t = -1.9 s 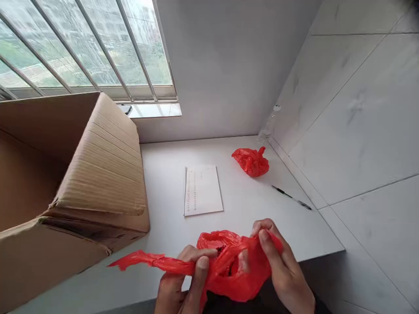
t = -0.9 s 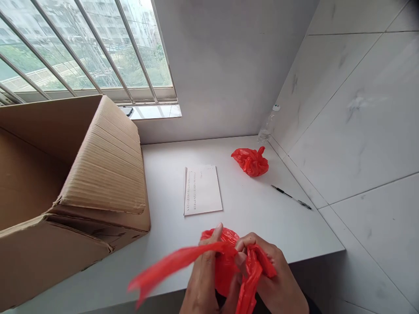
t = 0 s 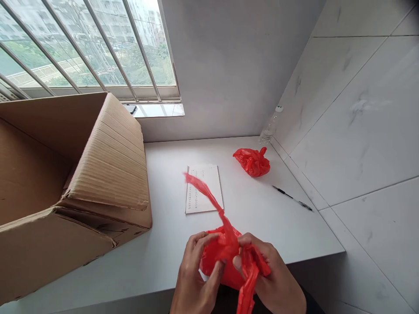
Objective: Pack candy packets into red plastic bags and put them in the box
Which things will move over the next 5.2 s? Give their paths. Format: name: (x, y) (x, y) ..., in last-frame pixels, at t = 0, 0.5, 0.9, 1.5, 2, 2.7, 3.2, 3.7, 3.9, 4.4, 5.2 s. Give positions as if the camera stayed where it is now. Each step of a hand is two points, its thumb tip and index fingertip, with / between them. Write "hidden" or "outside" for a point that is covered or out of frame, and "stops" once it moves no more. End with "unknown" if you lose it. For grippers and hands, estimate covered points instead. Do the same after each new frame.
red plastic bag of candy: (228, 260) (226, 256) (232, 258) (231, 262) (232, 261) (238, 268) (234, 259) (219, 252) (220, 254) (219, 248) (221, 266)
left hand: (221, 255)/(217, 236) (232, 267)/(222, 232) (211, 251)/(212, 247) (178, 252)/(190, 250) (171, 258)/(176, 271) (236, 288)/(233, 234) (251, 260)/(247, 269) (223, 232)/(217, 263) (223, 235)/(217, 258) (214, 229)/(223, 227) (227, 251)/(225, 246)
right hand: (232, 259)/(233, 256) (227, 263)/(231, 265) (273, 229)/(255, 253) (290, 217)/(266, 241) (278, 215)/(263, 231) (242, 241)/(238, 244) (233, 277)/(227, 228) (239, 242)/(228, 230) (236, 242)/(226, 235) (242, 231)/(240, 236) (228, 248)/(217, 231)

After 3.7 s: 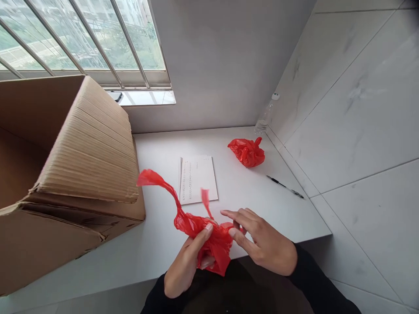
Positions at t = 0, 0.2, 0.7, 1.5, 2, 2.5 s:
red plastic bag of candy: (211, 242) (213, 244) (211, 239) (213, 256) (217, 256) (215, 233)
left hand: (215, 223)/(209, 253) (214, 227)/(209, 249) (206, 221)/(216, 218) (219, 242)/(218, 237) (219, 241)/(227, 223) (203, 223)/(213, 213)
right hand: (231, 232)/(221, 221) (229, 232)/(219, 226) (234, 222)/(232, 227) (220, 238)/(210, 222) (220, 233)/(217, 240) (229, 211)/(228, 218)

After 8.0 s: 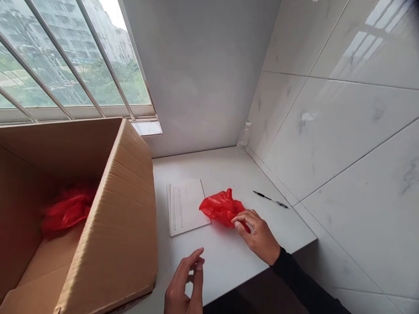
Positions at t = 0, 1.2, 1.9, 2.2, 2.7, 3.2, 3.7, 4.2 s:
red plastic bag of candy: (223, 208) (227, 243) (227, 244) (226, 244) (226, 246) (226, 246) (235, 241) (239, 241)
left hand: (201, 264)/(202, 249) (211, 255)/(215, 251) (202, 256)/(204, 252) (202, 264)/(201, 243) (196, 258)/(197, 250) (195, 257)/(204, 249) (220, 272)/(233, 264) (180, 265)/(192, 272)
right hand: (238, 222)/(232, 224) (250, 243)/(240, 238) (255, 239)/(247, 238) (252, 242)/(243, 222) (257, 230)/(256, 229) (263, 222)/(253, 228) (272, 216)/(259, 221) (291, 247)/(303, 228)

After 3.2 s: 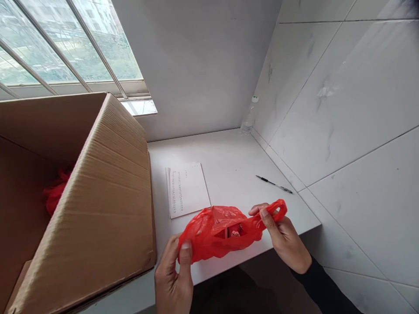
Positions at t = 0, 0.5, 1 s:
red plastic bag of candy: (221, 233) (231, 231) (233, 236)
left hand: (188, 244)/(199, 235) (212, 261)/(226, 255) (167, 257)/(181, 263)
right hand: (263, 210)/(251, 215) (274, 205)/(258, 210) (296, 246)/(317, 229)

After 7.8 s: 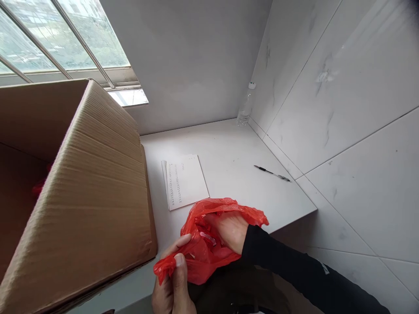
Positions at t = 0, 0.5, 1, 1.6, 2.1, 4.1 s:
red plastic bag of candy: (213, 237) (212, 237) (211, 238) (226, 241) (237, 269) (210, 252)
left hand: (177, 255)/(182, 241) (175, 256)/(181, 242) (190, 258)/(193, 241) (160, 250)/(186, 254) (260, 275)/(233, 225) (175, 284)/(185, 293)

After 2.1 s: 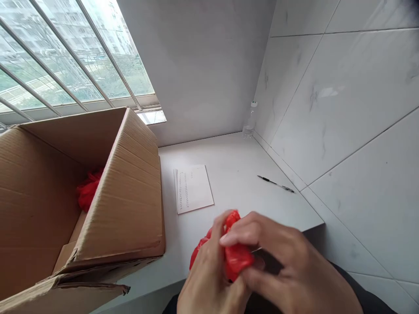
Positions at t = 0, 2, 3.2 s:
red plastic bag of candy: (226, 249) (213, 252) (202, 249)
left hand: (246, 260)/(228, 220) (181, 272)/(188, 284) unknown
right hand: (241, 263)/(223, 249) (252, 217)/(251, 210) (210, 244)/(209, 232)

